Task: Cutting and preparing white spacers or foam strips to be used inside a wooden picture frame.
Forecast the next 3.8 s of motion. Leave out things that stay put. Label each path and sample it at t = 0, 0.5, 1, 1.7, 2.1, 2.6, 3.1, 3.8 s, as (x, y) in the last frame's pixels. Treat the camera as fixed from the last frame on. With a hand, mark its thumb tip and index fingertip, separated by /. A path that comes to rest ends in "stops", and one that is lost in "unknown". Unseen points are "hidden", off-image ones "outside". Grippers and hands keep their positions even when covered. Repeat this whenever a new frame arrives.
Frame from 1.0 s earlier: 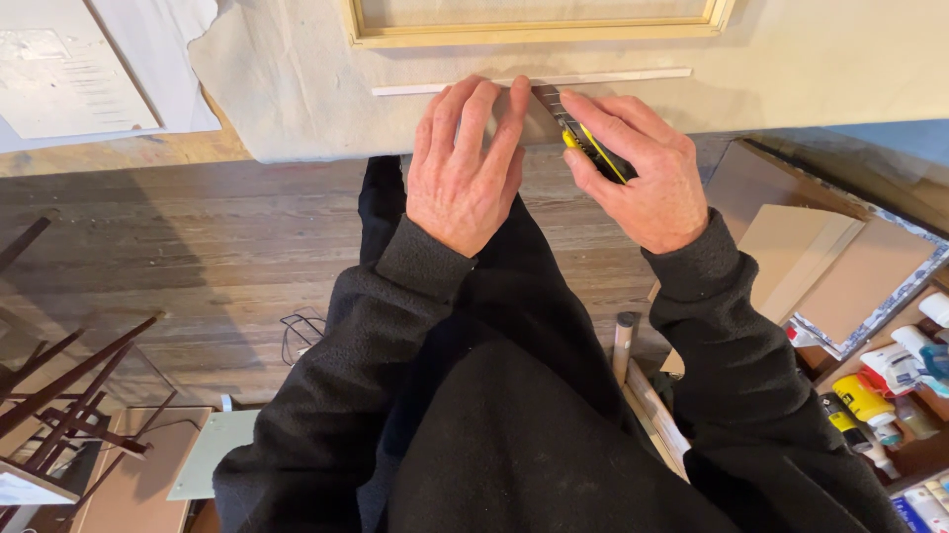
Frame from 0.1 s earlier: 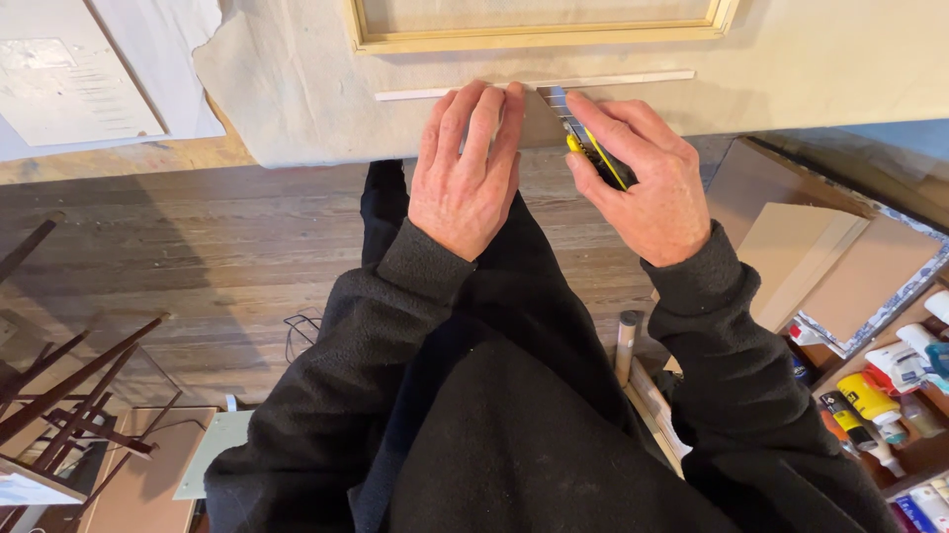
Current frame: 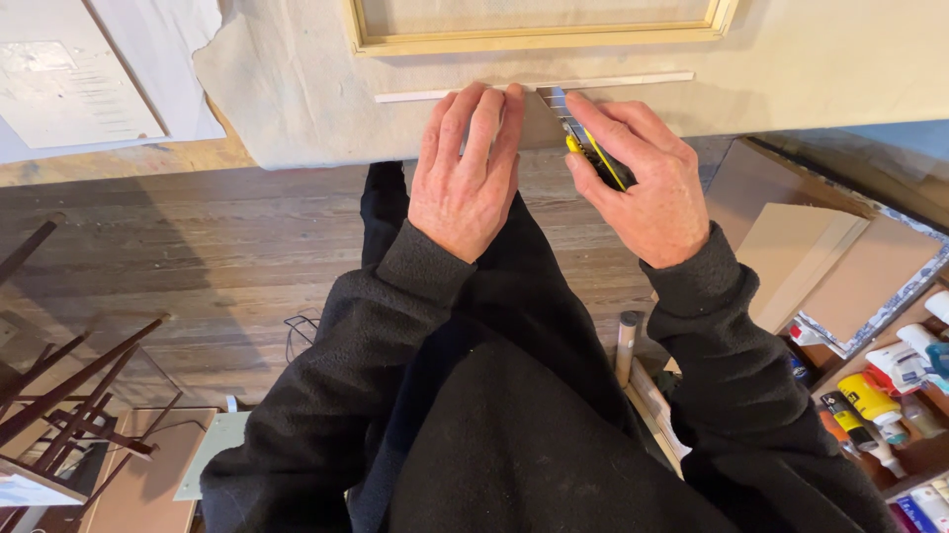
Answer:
yellow and black utility knife: (590, 147) (592, 142) (622, 143) (843, 49) (873, 40) outside stops
thin white spacer strip: (534, 86) (535, 87) (532, 83) (532, 85) (539, 88) (548, 105) (612, 211) outside
left hand: (507, 140)/(513, 84) (505, 137)/(511, 81) (521, 161)/(511, 85) (495, 140)/(525, 80) (511, 140)/(515, 85) (492, 121)/(510, 102) (510, 246)/(531, 204) outside
right hand: (576, 164)/(569, 101) (578, 160)/(571, 98) (602, 168)/(605, 102) (806, 57)/outside (832, 46)/outside (671, 130)/(694, 81) (707, 205)/(707, 205) outside

